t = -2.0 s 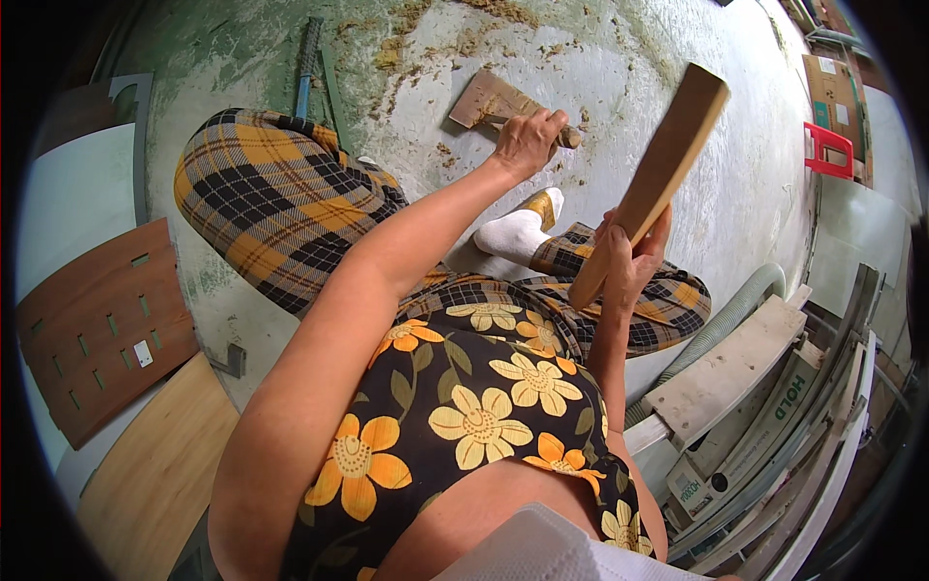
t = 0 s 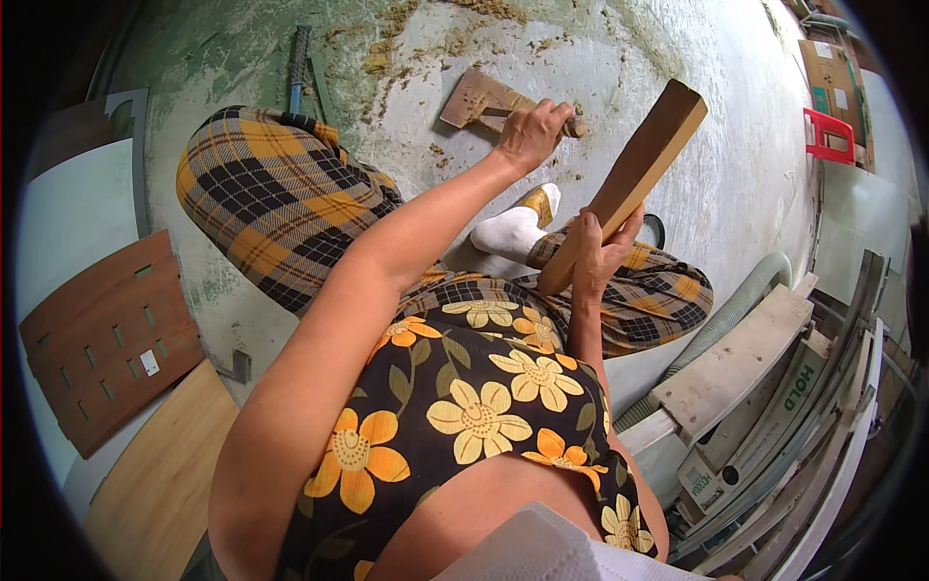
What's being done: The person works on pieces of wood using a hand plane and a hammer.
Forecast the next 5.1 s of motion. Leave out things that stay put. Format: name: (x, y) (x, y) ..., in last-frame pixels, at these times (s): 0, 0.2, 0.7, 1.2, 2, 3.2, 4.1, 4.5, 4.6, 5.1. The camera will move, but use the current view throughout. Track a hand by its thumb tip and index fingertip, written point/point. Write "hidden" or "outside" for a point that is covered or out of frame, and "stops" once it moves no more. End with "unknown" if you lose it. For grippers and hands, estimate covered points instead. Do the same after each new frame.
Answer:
long wooden block: (630, 180) (580, 174) (583, 179) (575, 183) (606, 175) (575, 167) (576, 173) (579, 174) (590, 175) (588, 175)
wooden-handled chisel: (537, 121) (533, 120) (532, 116) (524, 121) (531, 119) (532, 112) (528, 112) (531, 111) (536, 112) (511, 87)
left hand: (555, 126)/(564, 113) (555, 127)/(562, 112) (550, 121)/(559, 108) (547, 124)/(557, 117) (548, 123)/(558, 114) (552, 121)/(563, 119) (544, 120)/(557, 109) (548, 117)/(560, 107) (550, 119)/(562, 108) (534, 88)/(528, 69)
right hand: (584, 216)/(627, 192) (557, 210)/(597, 181) (559, 207)/(591, 181) (549, 220)/(589, 189) (569, 213)/(612, 186) (549, 207)/(586, 176) (554, 205)/(591, 176) stops

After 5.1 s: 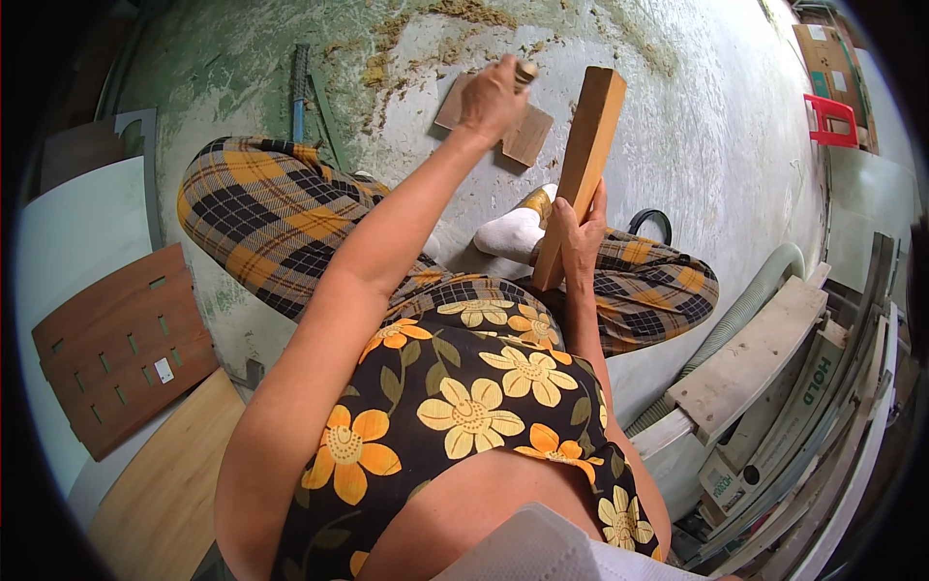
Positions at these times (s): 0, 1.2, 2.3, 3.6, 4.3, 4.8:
long wooden block: (584, 168) (578, 165) (576, 166) (575, 158) (551, 131) (512, 58)
wooden-handled chisel: (502, 89) (467, 81) (470, 84) (451, 79) (448, 90) (449, 89)
left hand: (525, 89)/(517, 70) (485, 79)/(464, 55) (490, 80)/(470, 56) (472, 75)/(450, 58) (465, 86)/(448, 71) (468, 90)/(449, 74)
right hand: (557, 201)/(589, 173) (558, 199)/(582, 168) (557, 199)/(581, 169) (556, 191)/(576, 161) (539, 166)/(557, 135) (515, 118)/(534, 59)

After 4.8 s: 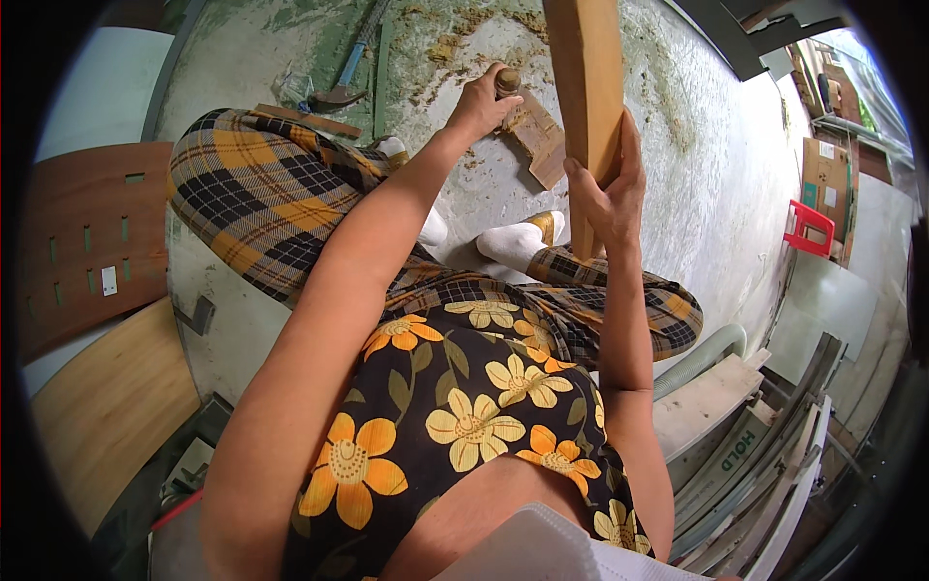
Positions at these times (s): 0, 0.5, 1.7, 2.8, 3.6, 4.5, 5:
long wooden block: (592, 102) (546, 109) (558, 86) (589, 133) (597, 155) (579, 109) (564, 105)
wooden-handled chisel: (504, 92) (502, 92) (497, 78) (519, 78) (509, 68) stops
left hand: (523, 100)/(510, 75) (521, 97)/(513, 74) (517, 85)/(505, 60) (536, 88)/(527, 63) (532, 72)/(515, 45) (532, 77)/(518, 52) (533, 78)/(522, 51)
right hand: (568, 164)/(612, 111) (552, 153)/(580, 101) (546, 143)/(582, 97) (569, 177)/(601, 143) (573, 194)/(608, 161) (559, 164)/(600, 119) (552, 155)/(589, 108)

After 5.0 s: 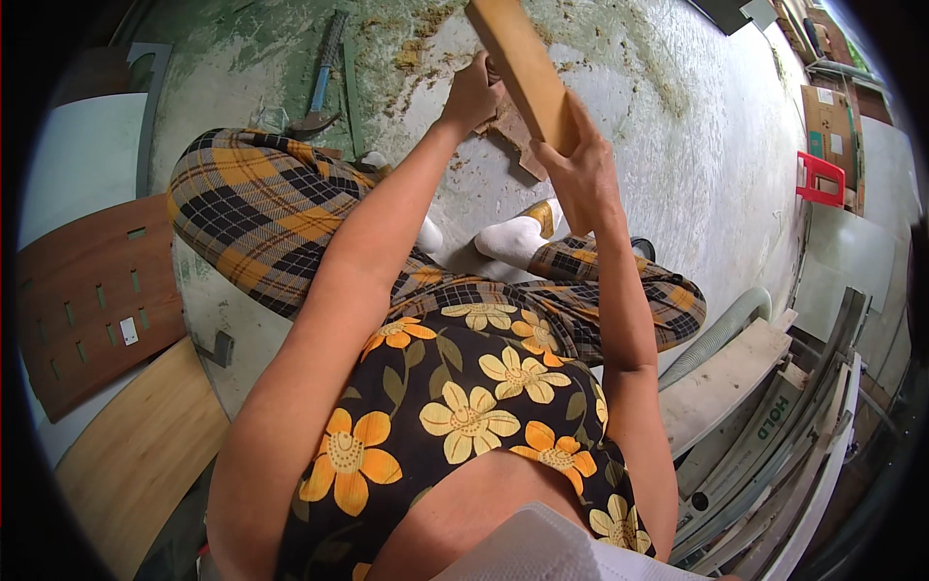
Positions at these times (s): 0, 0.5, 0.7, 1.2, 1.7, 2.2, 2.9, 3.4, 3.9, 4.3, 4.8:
long wooden block: (540, 99) (581, 121) (586, 125) (597, 134) (599, 138) (599, 145) (604, 167) (605, 168) (602, 159) (606, 110) (552, 88)
right hand: (538, 148)/(564, 97) (569, 165)/(599, 125) (569, 170)/(602, 130) (574, 174)/(608, 134) (574, 185)/(612, 144) (575, 191)/(612, 151) (581, 201)/(616, 167) (583, 200)/(620, 169) (580, 194)/(614, 160) (581, 158)/(626, 98) (548, 140)/(579, 82)

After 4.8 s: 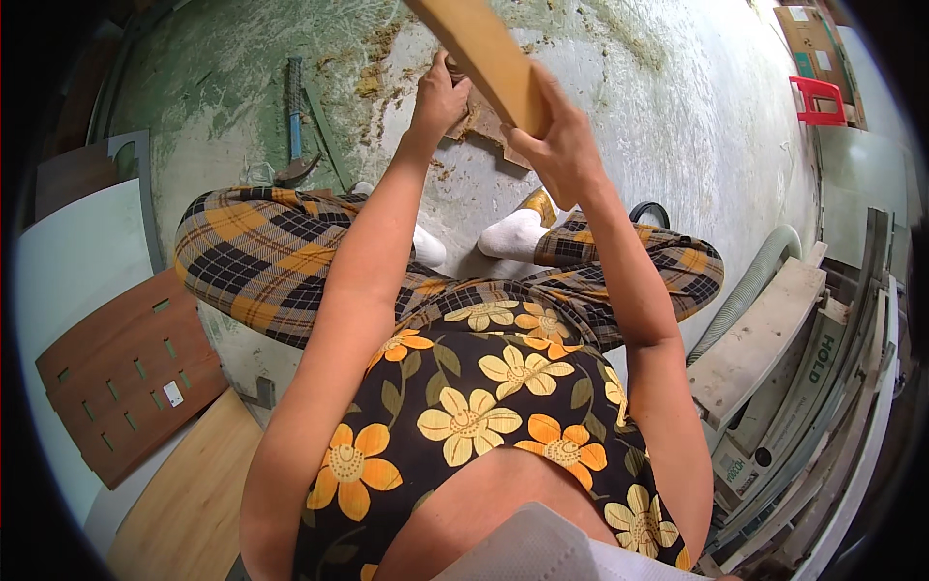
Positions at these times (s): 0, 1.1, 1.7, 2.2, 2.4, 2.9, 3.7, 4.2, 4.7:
long wooden block: (502, 78) (539, 77) (497, 90) (485, 78) (484, 90) (582, 98) (617, 166) (561, 177) (597, 177)
wooden-handled chisel: (454, 78) (449, 76) (459, 92) (437, 79) (426, 79) (495, 92) (510, 121) (506, 122) (514, 121)
left hand: (470, 77)/(455, 56) (459, 70)/(445, 60) (470, 79)/(452, 61) (449, 73)/(439, 60) (448, 70)/(435, 60) (518, 93)/(507, 70) (527, 132)/(537, 110) (524, 131)/(532, 115) (532, 129)/(540, 110)
right hand: (513, 129)/(528, 65) (538, 126)/(563, 71) (520, 133)/(534, 70) (499, 126)/(512, 69) (497, 121)/(511, 71) (568, 147)/(598, 102) (590, 209)/(627, 173) (550, 213)/(585, 179) (558, 221)/(601, 189)

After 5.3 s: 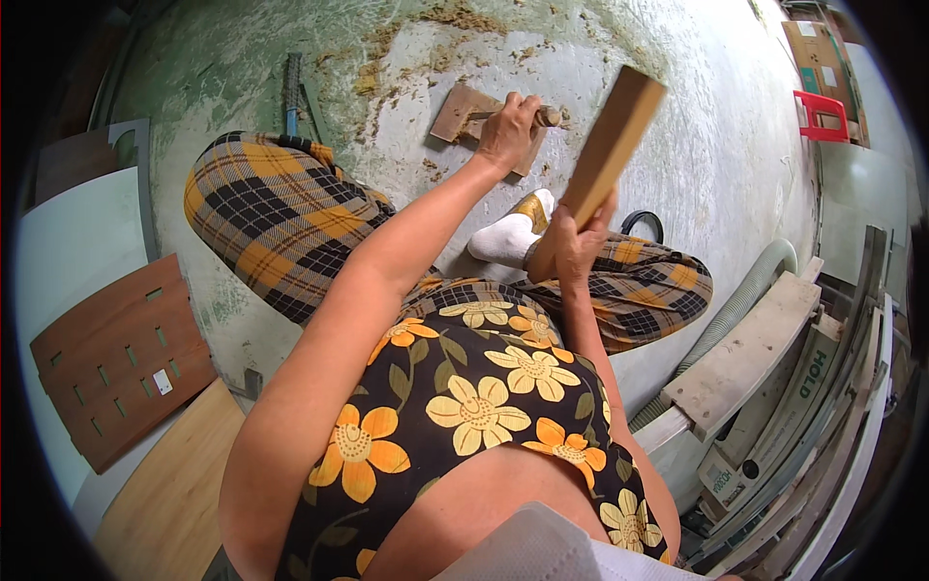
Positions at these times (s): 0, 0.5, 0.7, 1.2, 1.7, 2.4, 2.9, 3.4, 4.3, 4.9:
long wooden block: (597, 166) (604, 170) (597, 166) (568, 179) (580, 161) (576, 145) (531, 81) (496, 100) (496, 78) (533, 77)
wooden-handled chisel: (518, 116) (522, 125) (519, 124) (514, 113) (457, 77) (450, 80) (451, 80) (453, 92) (455, 82) (462, 85)
left hand: (531, 123)/(536, 105) (533, 126)/(543, 116) (530, 131)/(539, 114) (528, 117)/(528, 97) (482, 71)/(456, 60) (471, 70)/(444, 64) (469, 75)/(444, 63) (466, 79)/(444, 68) (467, 80)/(449, 68) (478, 81)/(455, 66)
right hand: (556, 206)/(595, 176) (570, 204)/(607, 180) (560, 204)/(597, 176) (551, 201)/(573, 179) (563, 189)/(585, 164) (560, 178)/(586, 149) (525, 139)/(552, 86) (506, 140)/(521, 85) (512, 128)/(525, 73) (536, 129)/(556, 82)

